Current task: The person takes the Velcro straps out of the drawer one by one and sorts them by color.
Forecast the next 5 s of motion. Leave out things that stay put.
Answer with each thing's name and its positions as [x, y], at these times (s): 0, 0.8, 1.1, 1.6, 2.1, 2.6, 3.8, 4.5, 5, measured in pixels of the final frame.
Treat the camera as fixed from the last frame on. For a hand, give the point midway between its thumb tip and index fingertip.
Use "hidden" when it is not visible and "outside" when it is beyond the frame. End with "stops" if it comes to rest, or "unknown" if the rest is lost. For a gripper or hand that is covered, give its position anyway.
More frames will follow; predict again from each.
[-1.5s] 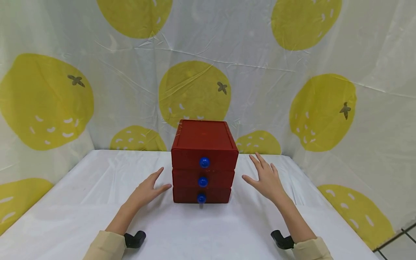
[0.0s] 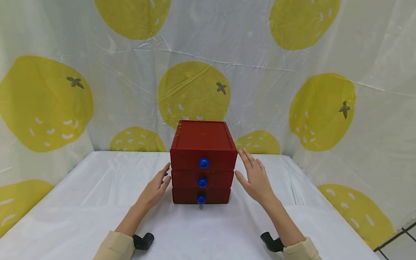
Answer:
right hand: [242, 162] [237, 161] [234, 161] [227, 164] [220, 164] [211, 166] [202, 166] stops

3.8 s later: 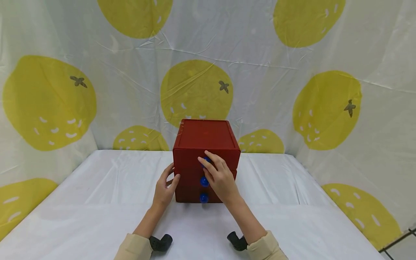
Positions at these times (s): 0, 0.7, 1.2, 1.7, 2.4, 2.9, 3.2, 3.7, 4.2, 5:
right hand: [205, 165] [206, 166] [206, 167] [206, 167] [206, 168] [206, 169] [206, 169] [207, 171] [206, 172] [206, 176]

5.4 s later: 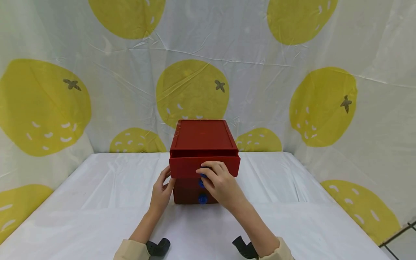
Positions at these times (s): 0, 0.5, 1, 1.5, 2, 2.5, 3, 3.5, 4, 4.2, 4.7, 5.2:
red drawer with blue knob: [205, 164] [204, 166] [205, 167] [205, 167] [205, 168] [205, 169] [206, 170] stops
right hand: [203, 178] [204, 181] [205, 183] [205, 184] [205, 186] [205, 187] [205, 189] [206, 190] [206, 193] stops

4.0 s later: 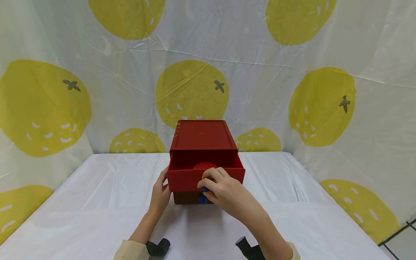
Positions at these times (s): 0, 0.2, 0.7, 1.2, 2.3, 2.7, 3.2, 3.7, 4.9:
right hand: [206, 193] [206, 194] [206, 195] [205, 194] [206, 198] [205, 205] [205, 205] [204, 188] [204, 186]

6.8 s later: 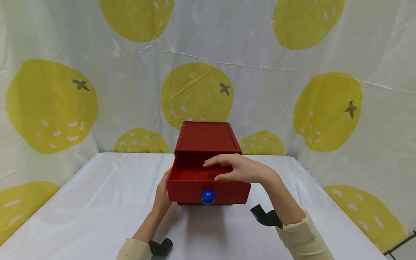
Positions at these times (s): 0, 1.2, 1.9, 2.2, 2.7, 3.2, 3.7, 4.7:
red Velcro strap roll: [208, 177] [207, 177] [208, 177] [210, 176] [211, 171] [213, 167] [227, 161] [250, 156]
right hand: [213, 174] [213, 185] [215, 186] [215, 184] [216, 178] [220, 174] [233, 168] [256, 163]

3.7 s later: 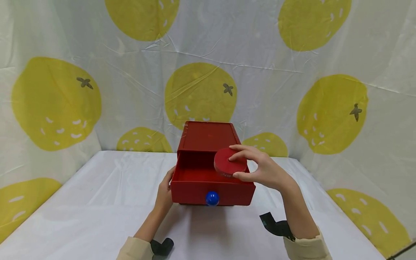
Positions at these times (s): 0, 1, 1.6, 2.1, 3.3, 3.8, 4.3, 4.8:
red Velcro strap roll: [230, 162] [254, 157] [263, 155] [262, 156] [279, 152] [284, 152] [285, 157] [282, 166]
right hand: [236, 169] [260, 164] [269, 161] [268, 163] [283, 156] [288, 156] [289, 160] [286, 168]

